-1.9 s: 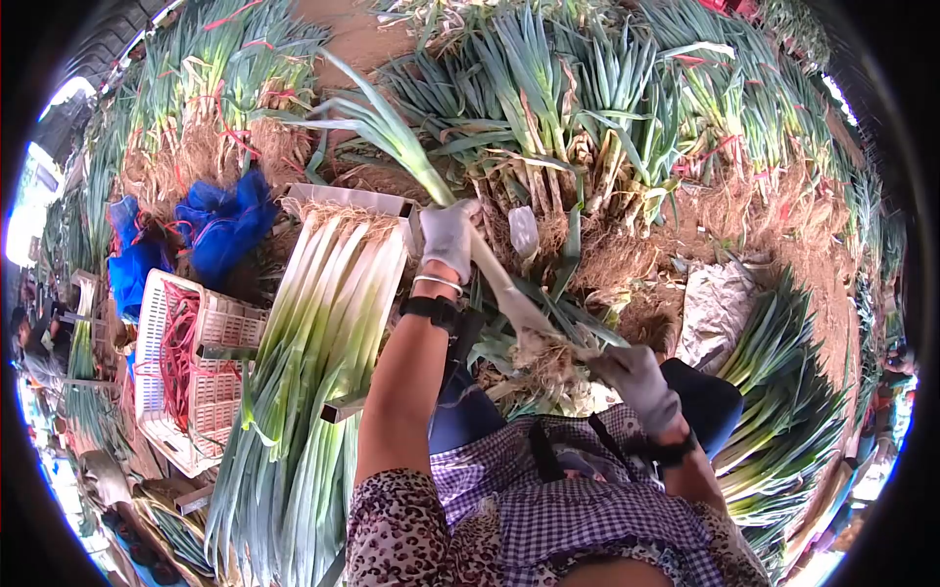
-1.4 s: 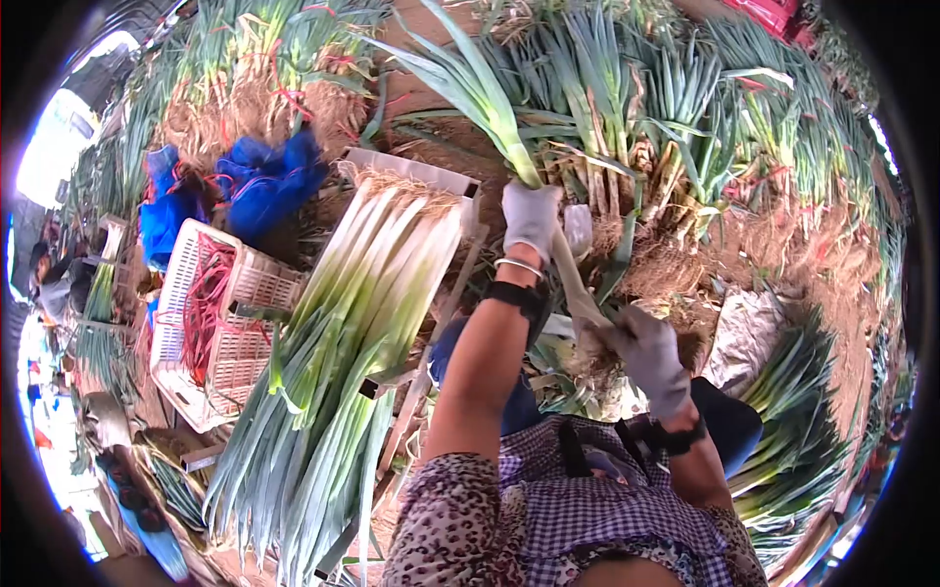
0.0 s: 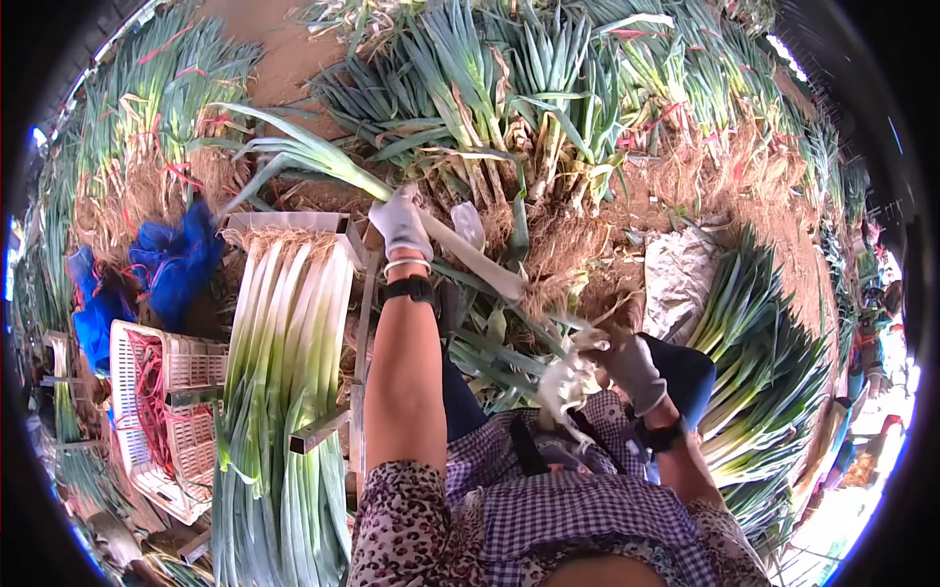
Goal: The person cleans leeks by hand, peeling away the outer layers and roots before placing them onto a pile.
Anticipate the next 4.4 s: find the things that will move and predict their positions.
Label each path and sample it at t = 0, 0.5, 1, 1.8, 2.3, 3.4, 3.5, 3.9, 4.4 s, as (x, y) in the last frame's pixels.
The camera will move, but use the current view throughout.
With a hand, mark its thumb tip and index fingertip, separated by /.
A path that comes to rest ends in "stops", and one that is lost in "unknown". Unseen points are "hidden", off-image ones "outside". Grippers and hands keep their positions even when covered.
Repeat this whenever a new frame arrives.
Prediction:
leek with white stalk and slim green leaves: (386, 195) (382, 184) (646, 248) hidden (140, 516) (233, 360) (233, 360) (233, 360) hidden
left hand: (412, 180)/(407, 187) (410, 170)/(409, 182) (614, 311)/(571, 230) unknown
right hand: (599, 340)/(591, 325) (584, 376)/(583, 367) (633, 266)/(633, 225) (209, 443)/(218, 451) (298, 533)/(275, 544) (370, 426)/(349, 406) (400, 402)/(381, 384) (487, 280)/(490, 269) (500, 188)/(505, 176)

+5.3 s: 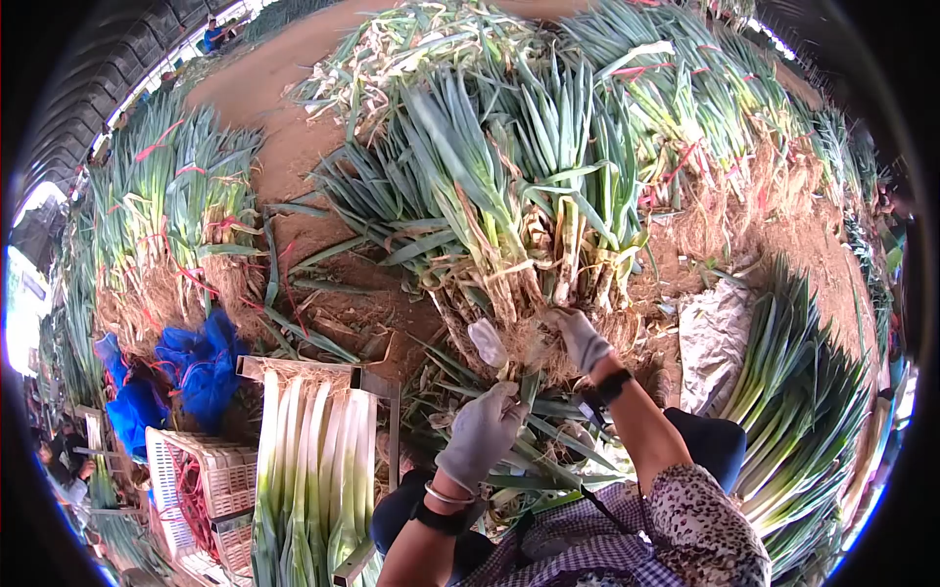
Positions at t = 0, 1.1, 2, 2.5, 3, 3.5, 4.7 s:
leek with broad green leaves: (510, 247) (659, 491) (425, 439) (457, 400) (426, 405) (382, 420) (414, 377)
long green outer leek leaf: hidden hidden hidden (358, 310) (579, 354) hidden hidden
left hand: (524, 410)/(514, 391) outside (421, 423)/(428, 407) (454, 415)/(440, 376) (412, 388)/(408, 373) (356, 399)/(344, 385) (444, 347)/(442, 356)
right hand: (547, 308)/(539, 312) (738, 531)/(713, 499) (506, 449)/(511, 443) (476, 432)/(486, 393) (532, 454)/(528, 436) (558, 476)/(566, 450) (591, 539)/(593, 539)

